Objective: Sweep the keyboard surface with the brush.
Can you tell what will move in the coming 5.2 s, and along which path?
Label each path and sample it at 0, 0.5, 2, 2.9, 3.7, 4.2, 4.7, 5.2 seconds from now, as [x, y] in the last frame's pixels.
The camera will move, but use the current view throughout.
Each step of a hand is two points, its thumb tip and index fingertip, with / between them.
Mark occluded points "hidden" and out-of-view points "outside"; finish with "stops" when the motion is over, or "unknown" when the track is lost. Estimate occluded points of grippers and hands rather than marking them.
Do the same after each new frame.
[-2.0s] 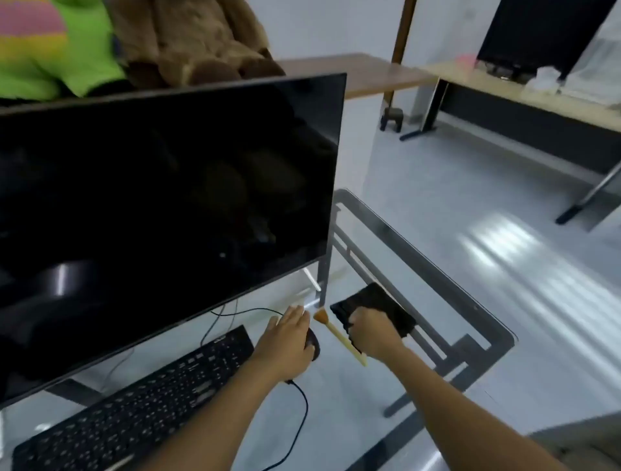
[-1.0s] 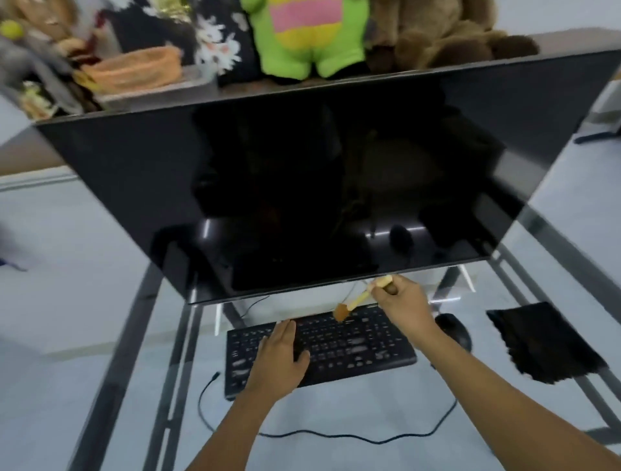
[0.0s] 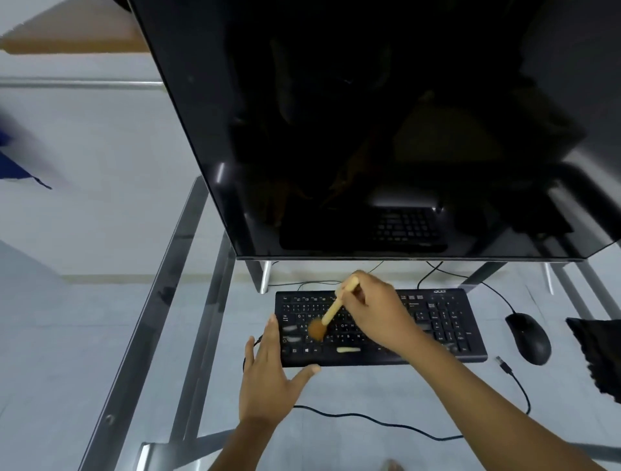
small brush with yellow handle and brown bristles: [333, 309] [349, 283] [339, 311] [336, 274] [330, 272] [344, 291] [331, 324] [348, 297]
right hand: [339, 290]/[341, 294] [349, 281]/[348, 283] [342, 296]/[341, 301] [331, 277]/[330, 275] [332, 266]/[331, 266] [344, 279]/[346, 283] [341, 309]/[336, 312] [353, 288]/[350, 291]

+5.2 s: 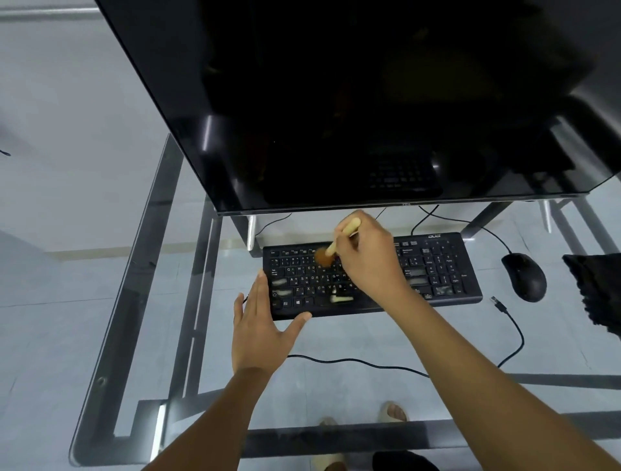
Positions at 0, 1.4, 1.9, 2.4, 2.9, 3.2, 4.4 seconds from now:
small brush with yellow handle and brown bristles: [336, 244] [301, 250] [332, 232] [370, 240] [384, 261] [388, 276] [482, 226]
left hand: [307, 310]/[259, 271] [304, 308]/[259, 269] [305, 310]/[262, 271] [336, 297]/[293, 248] [377, 305]/[326, 249] [381, 306]/[328, 251] [427, 294]/[382, 232]
right hand: [341, 234]/[338, 237] [310, 234]/[308, 235] [333, 227]/[329, 230] [375, 231]/[372, 233] [394, 245]/[393, 247] [394, 256]/[394, 258] [488, 226]/[485, 226]

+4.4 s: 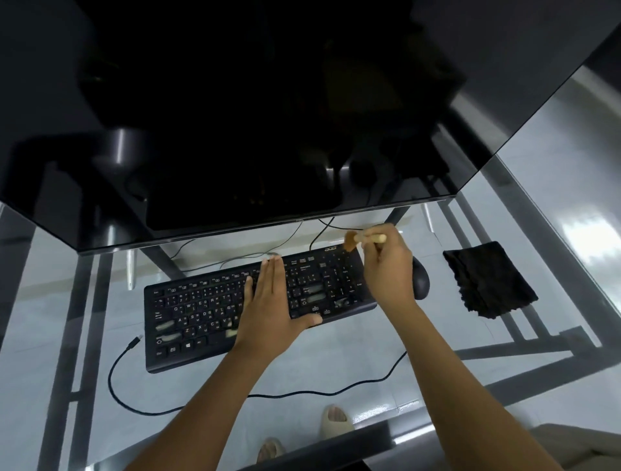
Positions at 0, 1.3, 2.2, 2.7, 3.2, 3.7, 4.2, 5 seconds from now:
small brush with yellow handle and brown bristles: [363, 239] [385, 242] [351, 247] [308, 257] [294, 276] [289, 266] [263, 262] [180, 344]
left hand: [322, 311]/[275, 253] [323, 316]/[280, 256] [318, 320]/[279, 256] [272, 321]/[229, 260] [255, 345]/[216, 280] [237, 339]/[203, 281] [198, 357]/[138, 293] [197, 362]/[142, 300]
right hand: [368, 238]/[365, 239] [388, 237]/[385, 240] [355, 233]/[356, 238] [314, 249]/[311, 254] [302, 264]/[300, 269] [293, 261]/[290, 263] [263, 259]/[260, 261] [180, 326]/[180, 333]

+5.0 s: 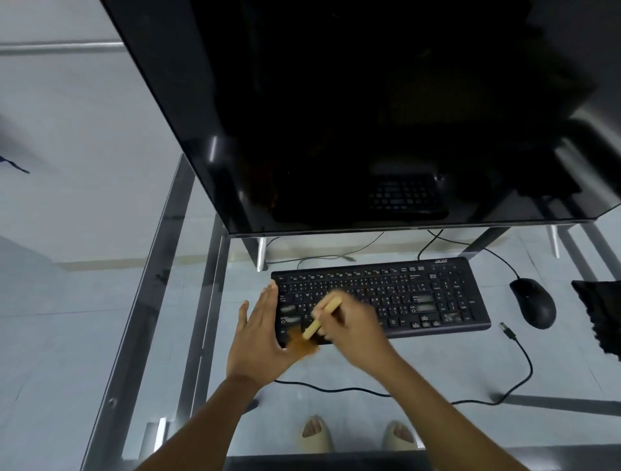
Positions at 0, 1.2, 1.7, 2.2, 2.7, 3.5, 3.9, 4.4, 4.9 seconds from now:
small brush with yellow handle and brown bristles: [315, 325] [313, 251] [312, 247] [298, 249] [313, 252] [326, 301] [324, 301] [340, 301] [398, 259]
left hand: [318, 345]/[274, 282] [314, 336]/[271, 279] [314, 337]/[271, 281] [313, 335]/[273, 280] [313, 337]/[271, 281] [313, 339]/[270, 281] [312, 338]/[272, 281] [312, 340]/[271, 282] [344, 326]/[307, 260]
right hand: [315, 310]/[316, 315] [310, 247]/[311, 251] [310, 242]/[309, 245] [299, 233]/[304, 239] [319, 238]/[317, 241] [325, 306]/[326, 307] [322, 301]/[321, 303] [348, 288]/[345, 291] [404, 256]/[399, 256]

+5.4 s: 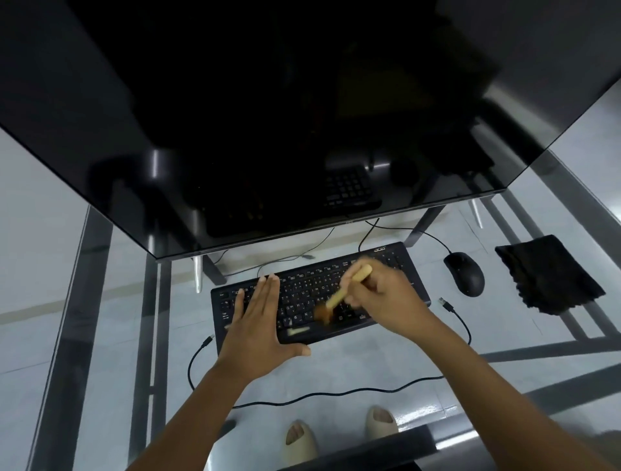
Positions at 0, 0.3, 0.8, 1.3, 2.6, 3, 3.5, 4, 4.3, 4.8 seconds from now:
small brush with yellow handle and brown bristles: [342, 294] [359, 268] [353, 275] [360, 299] [421, 267] [437, 246] [426, 250] [407, 248] [396, 247] [354, 274]
left hand: [314, 345]/[272, 272] [317, 345]/[275, 273] [325, 339]/[285, 268] [351, 332]/[314, 259] [385, 316]/[339, 254] [380, 318]/[340, 254] [379, 319]/[341, 255] [370, 310]/[317, 257] [319, 318]/[259, 281] [282, 354]/[221, 310]
right hand: [348, 282]/[344, 283] [363, 264]/[359, 266] [359, 261]/[358, 263] [364, 275]/[362, 280] [426, 250]/[425, 254] [440, 243]/[440, 246] [430, 245]/[429, 245] [414, 244]/[409, 244] [402, 242]/[398, 242] [364, 264]/[359, 269]

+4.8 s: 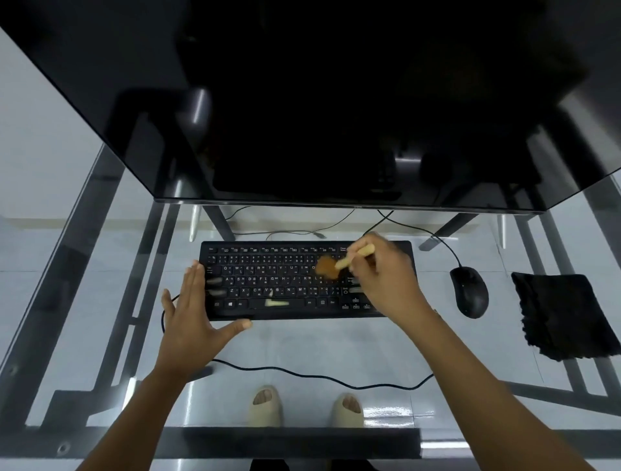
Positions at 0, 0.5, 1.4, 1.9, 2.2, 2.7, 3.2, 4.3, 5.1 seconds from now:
small brush with yellow handle and brown bristles: [343, 261] [312, 267] [234, 292] [225, 295] [267, 241] [239, 252] [207, 249] [254, 277] [325, 271]
left hand: [251, 321]/[204, 263] [243, 317]/[200, 265] [241, 320]/[185, 265] [237, 312]/[185, 265] [235, 311]/[185, 264] [237, 310]/[184, 264] [235, 309]/[183, 264] [249, 305]/[201, 249] [309, 306]/[280, 238]
right hand: [356, 253]/[350, 257] [324, 253]/[321, 257] [245, 282]/[239, 283] [237, 283]/[227, 285] [277, 236]/[271, 235] [250, 242]/[242, 243] [219, 234]/[213, 238] [268, 261]/[262, 265] [340, 257]/[333, 258]

